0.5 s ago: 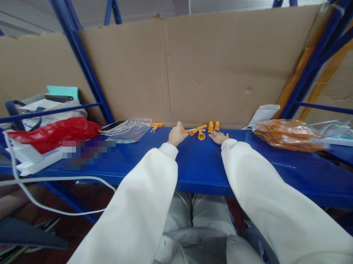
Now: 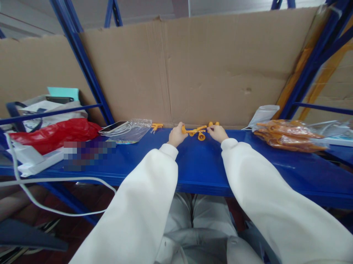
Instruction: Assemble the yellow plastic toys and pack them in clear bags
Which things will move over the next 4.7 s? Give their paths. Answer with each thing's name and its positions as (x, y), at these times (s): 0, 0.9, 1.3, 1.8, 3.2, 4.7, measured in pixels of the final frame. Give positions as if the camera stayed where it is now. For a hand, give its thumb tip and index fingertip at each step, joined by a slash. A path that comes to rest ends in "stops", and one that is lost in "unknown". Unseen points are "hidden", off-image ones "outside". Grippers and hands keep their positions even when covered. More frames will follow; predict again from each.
yellow T-handle with metal tip: (185, 131) (197, 120) (201, 119) (202, 118) (162, 126) (161, 128)
left hand: (186, 134)/(185, 126) (190, 127)/(190, 123) (198, 135)/(199, 136) (197, 133)/(197, 136) (159, 131)/(159, 133) (160, 135)/(162, 132)
right hand: (206, 128)/(205, 131) (193, 129)/(197, 131) (196, 126)/(198, 128) (196, 128)/(196, 128) (197, 132)/(197, 134) (200, 138)/(196, 134)

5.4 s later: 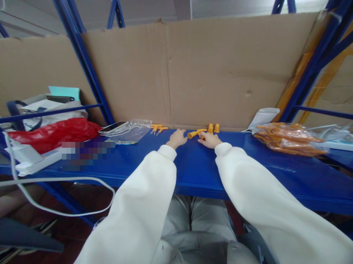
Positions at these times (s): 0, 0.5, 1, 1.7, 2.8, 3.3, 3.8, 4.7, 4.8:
yellow T-handle with metal tip: hidden hidden hidden (192, 131) (190, 124) (193, 124) (193, 128) (191, 131) (190, 131)
yellow plastic cone cap: (201, 137) (208, 126) (212, 124) (204, 128) (203, 135) stops
left hand: (187, 136)/(187, 130) (189, 137)/(190, 132) (189, 136)/(192, 129) (189, 136)/(190, 131) (188, 131)/(192, 125) (190, 131)/(196, 126) (192, 131)/(196, 120) (191, 134)/(192, 125) (191, 136)/(191, 128)
right hand: (199, 139)/(198, 138) (204, 127)/(203, 125) (206, 124)/(207, 121) (200, 128)/(201, 124) (193, 137)/(200, 140) (199, 139)/(200, 141) (201, 137)/(200, 138) (204, 134)/(204, 134) (204, 135)/(204, 134)

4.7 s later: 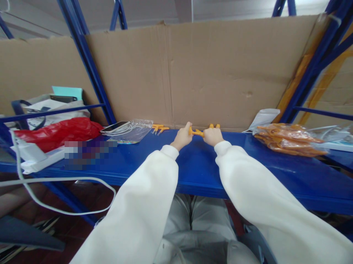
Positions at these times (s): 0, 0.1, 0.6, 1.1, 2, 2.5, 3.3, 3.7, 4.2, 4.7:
right hand: (204, 135)/(204, 134) (204, 135)/(204, 135) (196, 134)/(198, 132) (199, 135)/(199, 133) (199, 135)/(198, 132) (199, 134)/(196, 130) (200, 133)/(198, 131) (199, 135)/(197, 132) stops

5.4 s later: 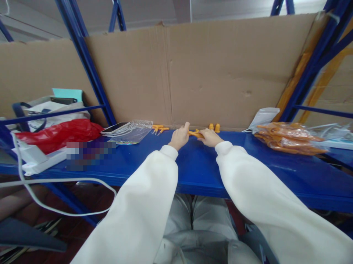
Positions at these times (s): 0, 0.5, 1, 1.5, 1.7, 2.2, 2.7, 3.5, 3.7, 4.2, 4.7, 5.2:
yellow plastic cone cap: (200, 136) (201, 136) (203, 136) (202, 135) (202, 136) (201, 137) (200, 136) (204, 135) (209, 134) (215, 135) (216, 133) (217, 132)
left hand: (186, 133)/(188, 126) (188, 131)/(193, 123) (190, 132)/(196, 122) (190, 133)/(194, 123) (191, 136)/(192, 128) (188, 138)/(188, 131) (186, 137)/(186, 130) (187, 139)/(185, 132) stops
right hand: (198, 138)/(197, 135) (198, 139)/(197, 135) (200, 138)/(200, 139) (202, 136)/(202, 136) (201, 137)/(201, 135) (199, 138)/(200, 134) (198, 138)/(198, 135) (204, 135)/(202, 132) (209, 135)/(209, 131) (215, 134)/(216, 130) (217, 137)/(216, 129) (220, 137)/(218, 127)

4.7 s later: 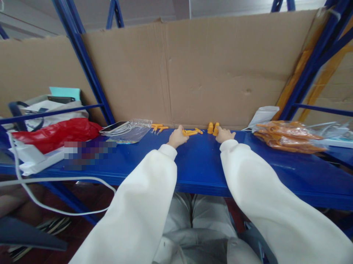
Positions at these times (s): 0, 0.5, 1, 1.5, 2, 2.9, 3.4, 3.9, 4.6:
yellow T-handle with metal tip: (185, 133) (185, 133) (185, 133) (185, 133) (186, 132) (193, 130) (198, 121) (200, 125) (196, 124)
left hand: (187, 137)/(184, 131) (187, 137)/(184, 131) (187, 137)/(184, 131) (187, 137)/(184, 131) (187, 136)/(185, 128) (187, 132)/(191, 130) (192, 128)/(194, 123) (199, 132)/(199, 132) (201, 133)/(200, 135)
right hand: (216, 136)/(216, 128) (220, 135)/(218, 126) (219, 136)/(217, 125) (215, 135)/(214, 135) (209, 132)/(207, 134) (191, 130)/(191, 136) (196, 123)/(196, 127) (197, 125)/(197, 129) (194, 125)/(196, 131)

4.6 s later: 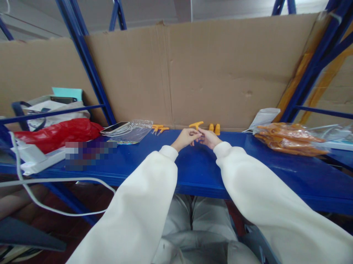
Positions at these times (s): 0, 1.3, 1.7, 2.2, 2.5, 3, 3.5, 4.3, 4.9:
yellow T-handle with metal tip: (196, 125) (166, 130) (168, 130) (164, 128) stops
yellow T-handle toy with cap: (193, 133) (193, 133) (193, 133) (193, 133) (193, 133) (193, 133) (192, 134) (194, 140) (194, 140)
left hand: (202, 134)/(200, 136) (165, 132)/(166, 131) (162, 130)/(162, 128) (161, 131)/(162, 126) (169, 131)/(169, 128) (185, 139)/(189, 138) (186, 136)/(188, 131) (188, 135)/(193, 134) (189, 141)/(191, 140)
right hand: (195, 126)/(196, 133) (196, 134)/(193, 133) (197, 135)/(193, 134) (194, 142)/(190, 136) (195, 142)/(193, 137) (195, 142)/(194, 138) (194, 143)/(192, 136) (190, 140)/(193, 135) (199, 142)/(195, 136)

